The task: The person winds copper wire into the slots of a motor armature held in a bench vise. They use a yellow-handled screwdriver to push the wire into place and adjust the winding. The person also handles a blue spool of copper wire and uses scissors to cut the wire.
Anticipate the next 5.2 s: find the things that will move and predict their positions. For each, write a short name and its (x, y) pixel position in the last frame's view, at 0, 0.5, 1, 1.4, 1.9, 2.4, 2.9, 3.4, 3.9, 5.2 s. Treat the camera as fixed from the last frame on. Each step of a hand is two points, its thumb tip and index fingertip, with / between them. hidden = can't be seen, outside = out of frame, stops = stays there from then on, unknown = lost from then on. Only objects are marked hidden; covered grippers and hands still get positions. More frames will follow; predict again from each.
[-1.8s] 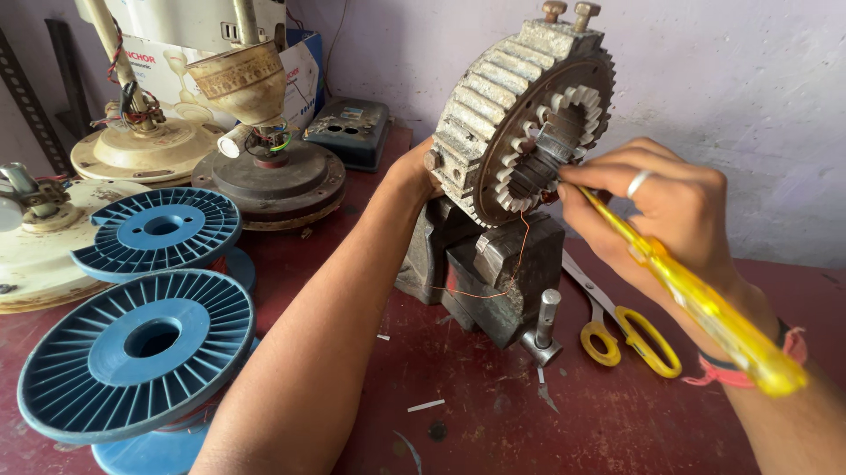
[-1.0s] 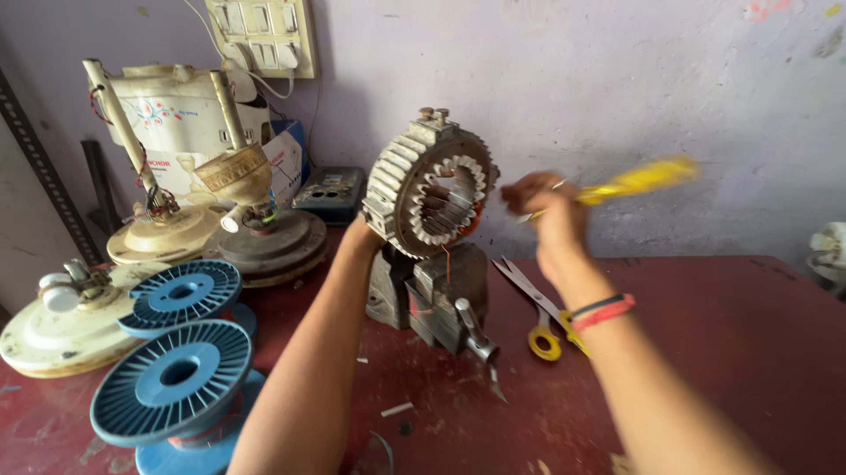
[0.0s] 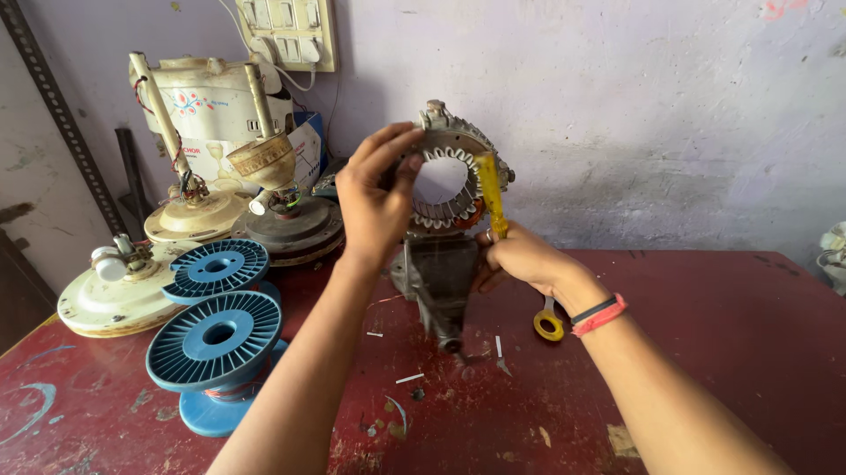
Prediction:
yellow-handled screwdriver: (496, 214) (659, 129) (568, 213) (556, 207) (621, 151) (520, 246) (492, 304) stops
ring-shaped metal motor stator: (447, 177) (432, 175) (432, 176) (429, 175) (436, 174) stops
left hand: (420, 157)/(420, 132) (357, 180)/(349, 148) (404, 211)/(404, 170) (425, 206)/(421, 191) (426, 202)/(419, 183) (418, 241)/(395, 245) (438, 269)/(397, 275) (374, 190)/(382, 181) (357, 170)/(415, 182) (415, 232)/(381, 258)
right hand: (495, 262)/(476, 246) (573, 158)/(551, 154) (479, 199)/(470, 192) (475, 199)/(474, 194) (544, 129)/(557, 150) (519, 266)/(538, 269) (486, 308)/(509, 313) (444, 239)/(442, 211) (430, 236)/(434, 202) (578, 98)/(567, 126)

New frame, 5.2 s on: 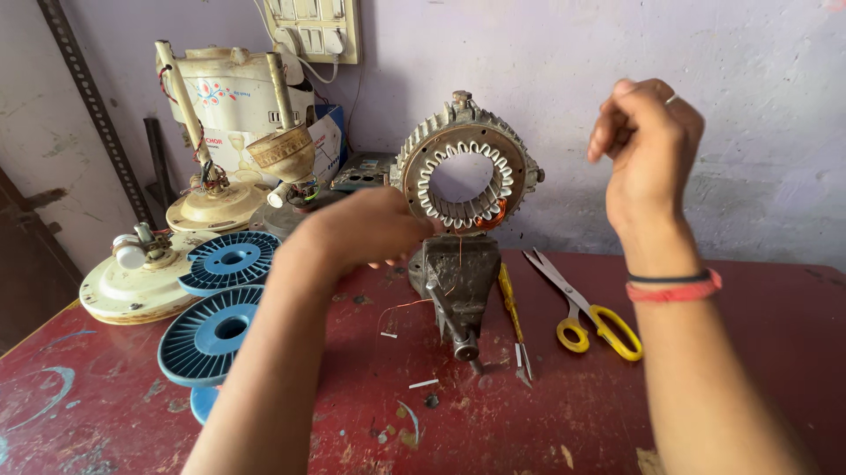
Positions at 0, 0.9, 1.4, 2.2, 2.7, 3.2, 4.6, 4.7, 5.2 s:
thin copper wire: (460, 260) (463, 223) (457, 223) (464, 232) (469, 232) (465, 230) (479, 186) (480, 182) (448, 235)
left hand: (438, 229)/(402, 256) (467, 233)/(424, 249) (462, 253)/(431, 227) (467, 254)/(445, 265) (471, 268)/(449, 272) (473, 257)/(436, 266) (374, 156)/(428, 168) (371, 155)/(434, 173) (371, 158)/(443, 183)
right hand: (626, 84)/(611, 116) (549, 122)/(471, 152) (549, 122)/(462, 136) (546, 128)/(473, 136) (545, 129)/(467, 134) (540, 126)/(467, 132) (534, 97)/(532, 127) (484, 164)/(493, 174) (449, 237)/(468, 246)

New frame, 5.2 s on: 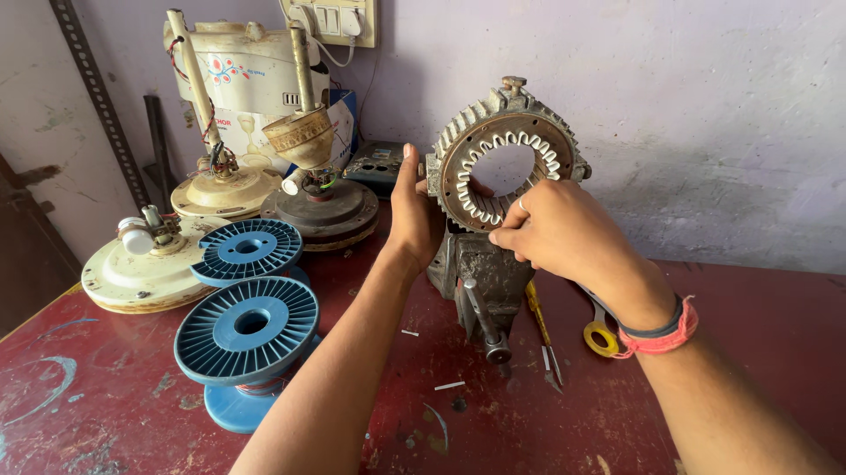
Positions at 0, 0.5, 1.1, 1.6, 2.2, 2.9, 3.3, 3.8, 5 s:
thin copper wire: (494, 234) (499, 232) (506, 255) (516, 266) (523, 268) (527, 274) (497, 285) (502, 286) (487, 311)
left hand: (405, 148)/(480, 177) (404, 148)/(480, 178) (407, 151)/(477, 178) (431, 183)/(451, 188) (475, 229)/(479, 201) (490, 232)/(490, 208) (487, 230)/(486, 206) (493, 231)/(489, 199) (500, 259)/(521, 231)
right hand: (493, 236)/(511, 245) (498, 229)/(497, 239) (510, 217)/(507, 212) (515, 232)/(511, 234) (521, 247)/(518, 250) (520, 268)/(519, 263) (495, 314)/(489, 297) (447, 395)/(435, 382) (524, 310)/(504, 290)

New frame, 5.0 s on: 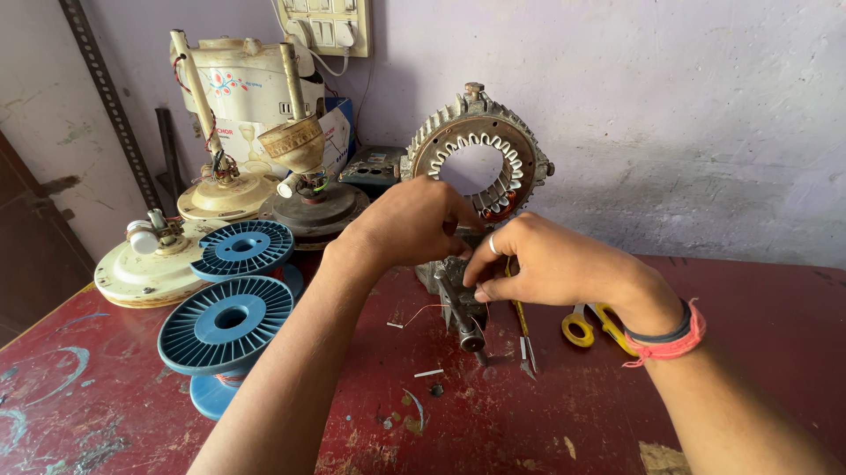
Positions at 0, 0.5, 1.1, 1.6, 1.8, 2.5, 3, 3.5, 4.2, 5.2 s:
thin copper wire: (449, 301) (411, 267) (423, 271) (461, 217) (424, 276) (408, 285) (416, 274) (491, 195) (425, 279) (484, 204)
left hand: (462, 253)/(483, 227) (476, 235)/(473, 232) (449, 231)/(473, 204) (445, 230)/(466, 209) (447, 244)/(467, 218) (465, 221)/(457, 226) (475, 185)/(486, 207) (486, 166)/(487, 202) (468, 226)/(455, 236) (461, 211)/(452, 223)
right hand: (480, 299)/(464, 281) (512, 213)/(500, 208) (485, 203)/(468, 181) (488, 217)/(474, 186) (484, 214)/(470, 179) (570, 137)/(556, 134) (561, 102)/(485, 138) (564, 110)/(474, 136) (552, 111)/(469, 131) (564, 106)/(471, 131)

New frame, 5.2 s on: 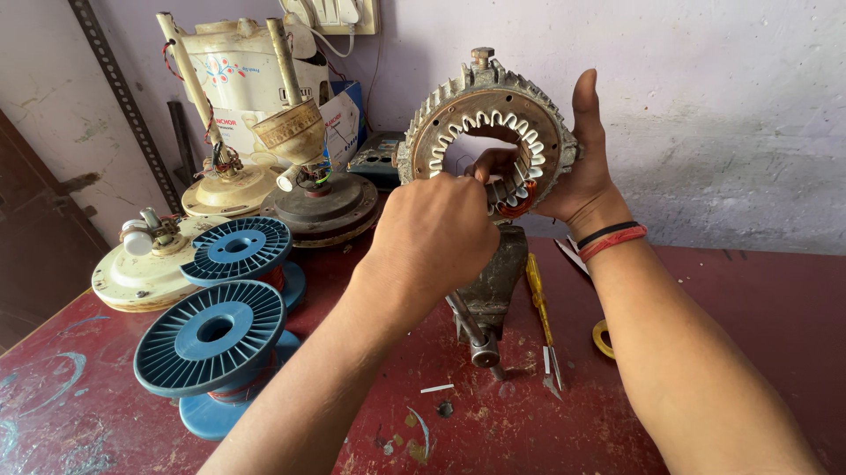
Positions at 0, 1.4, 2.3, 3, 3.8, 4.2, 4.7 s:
thin copper wire: (497, 201) (513, 191) (419, 281) (414, 290) (421, 289) stops
left hand: (470, 209)/(458, 223) (489, 201)/(473, 216) (479, 158)/(459, 187) (433, 218)/(482, 188) (451, 222)/(457, 221) (472, 196)/(455, 217) (478, 217)/(474, 205)
right hand: (601, 74)/(482, 110) (596, 77)/(494, 118) (595, 89)/(487, 113) (575, 82)/(490, 105) (581, 80)/(485, 101) (577, 78)/(478, 106) (638, 6)/(635, 47)

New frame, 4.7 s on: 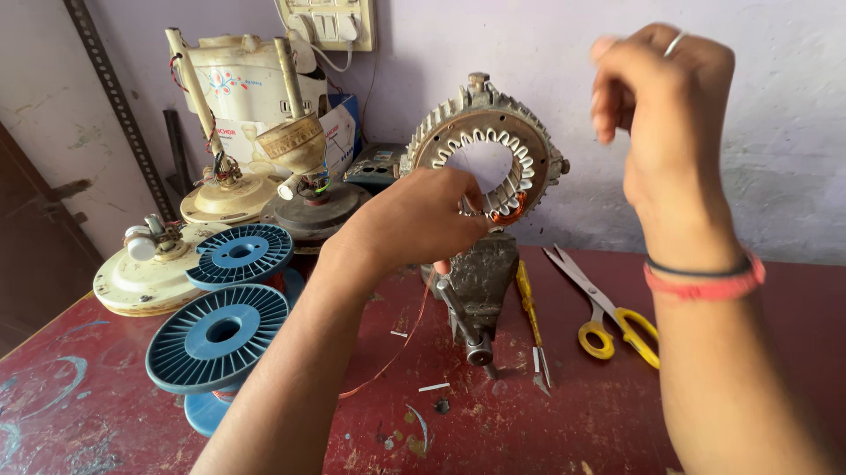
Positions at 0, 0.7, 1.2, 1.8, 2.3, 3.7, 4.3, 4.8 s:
thin copper wire: (424, 297) (412, 281) (407, 287) (477, 210) (482, 214) (476, 212) (457, 216) (454, 212)
left hand: (476, 226)/(471, 216) (458, 211)/(471, 194) (452, 226)/(462, 210) (470, 224)/(461, 194) (466, 231)/(463, 209) (372, 144)/(451, 158) (377, 145)/(459, 176) (381, 130)/(454, 154)
right hand: (612, 48)/(610, 81) (480, 221)/(490, 215) (472, 228)/(474, 202) (473, 239)/(470, 176) (472, 235)/(469, 202) (475, 236)/(471, 193) (454, 223)/(460, 209) (454, 220)/(456, 211)

